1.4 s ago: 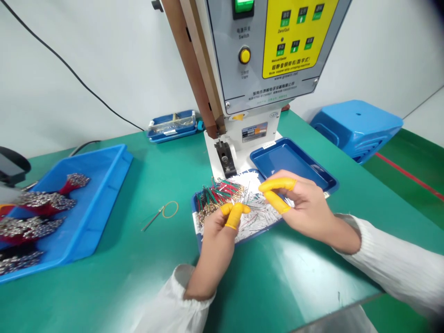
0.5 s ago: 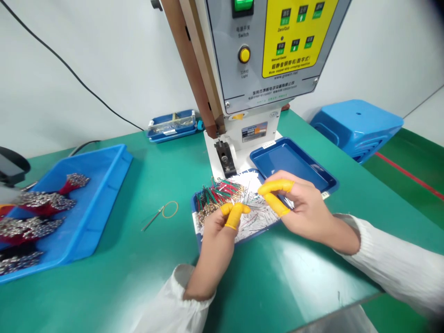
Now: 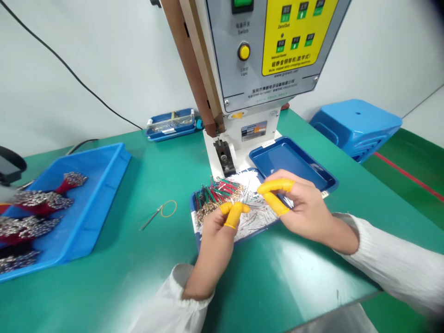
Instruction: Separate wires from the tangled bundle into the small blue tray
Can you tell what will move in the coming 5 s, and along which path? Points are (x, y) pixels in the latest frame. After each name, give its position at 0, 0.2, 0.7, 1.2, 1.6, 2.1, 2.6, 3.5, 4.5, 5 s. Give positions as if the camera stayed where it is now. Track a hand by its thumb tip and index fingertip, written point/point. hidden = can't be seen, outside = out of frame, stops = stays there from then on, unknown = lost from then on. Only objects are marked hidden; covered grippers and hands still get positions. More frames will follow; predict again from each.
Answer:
small bunch of thin white-sleeved wires: (249, 203) (249, 204) (250, 203) (250, 203) (249, 202) (247, 204) (246, 204) (248, 204) (247, 207) (254, 214)
left hand: (241, 211)/(237, 227) (241, 212)/(238, 226) (242, 218)/(237, 228) (244, 215)/(238, 228) (244, 217)/(242, 225) (253, 218)/(257, 220) (252, 219)/(253, 229) (255, 222)/(255, 231) (250, 224)/(250, 238) (251, 222)/(249, 243)
right hand: (267, 197)/(261, 195) (266, 198)/(259, 195) (265, 203)/(255, 201) (262, 202)/(252, 197) (260, 206)/(253, 202) (259, 210)/(253, 210) (262, 209)/(253, 208) (264, 208)/(253, 206) (262, 213)/(250, 213) (264, 215)/(253, 217)

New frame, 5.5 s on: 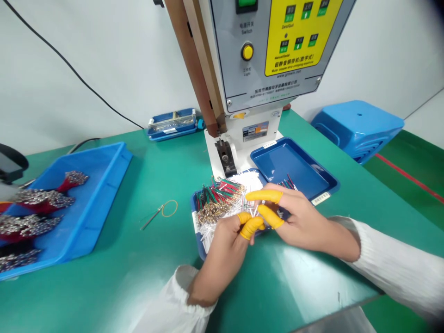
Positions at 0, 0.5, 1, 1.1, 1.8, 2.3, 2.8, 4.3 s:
left hand: (253, 224)/(251, 244) (254, 225)/(253, 244) (255, 226)/(254, 245) (255, 226)/(255, 244) (258, 227)/(255, 244) (255, 214)/(253, 239) (256, 219)/(251, 242) (268, 228)/(256, 236)
right hand: (263, 212)/(247, 201) (261, 211)/(247, 203) (259, 216)/(246, 207) (259, 214)/(246, 204) (259, 209)/(248, 205) (263, 207)/(253, 203) (261, 214)/(252, 209) (254, 213)/(251, 193)

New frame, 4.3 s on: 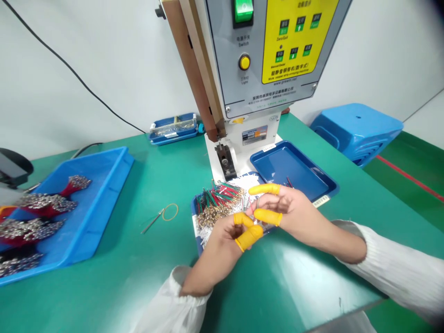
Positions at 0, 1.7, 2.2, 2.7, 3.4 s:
left hand: (268, 232)/(256, 239) (274, 249)/(281, 248) unknown
right hand: (254, 216)/(251, 197) (262, 223)/(262, 214) unknown

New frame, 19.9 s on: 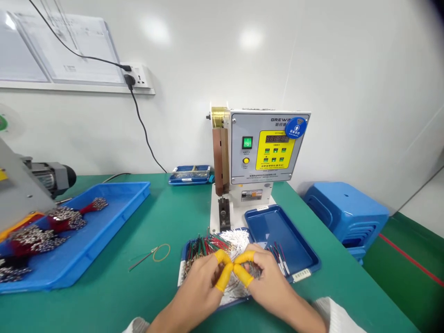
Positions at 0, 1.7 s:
right hand: (238, 269)/(236, 273) (246, 259)/(243, 275)

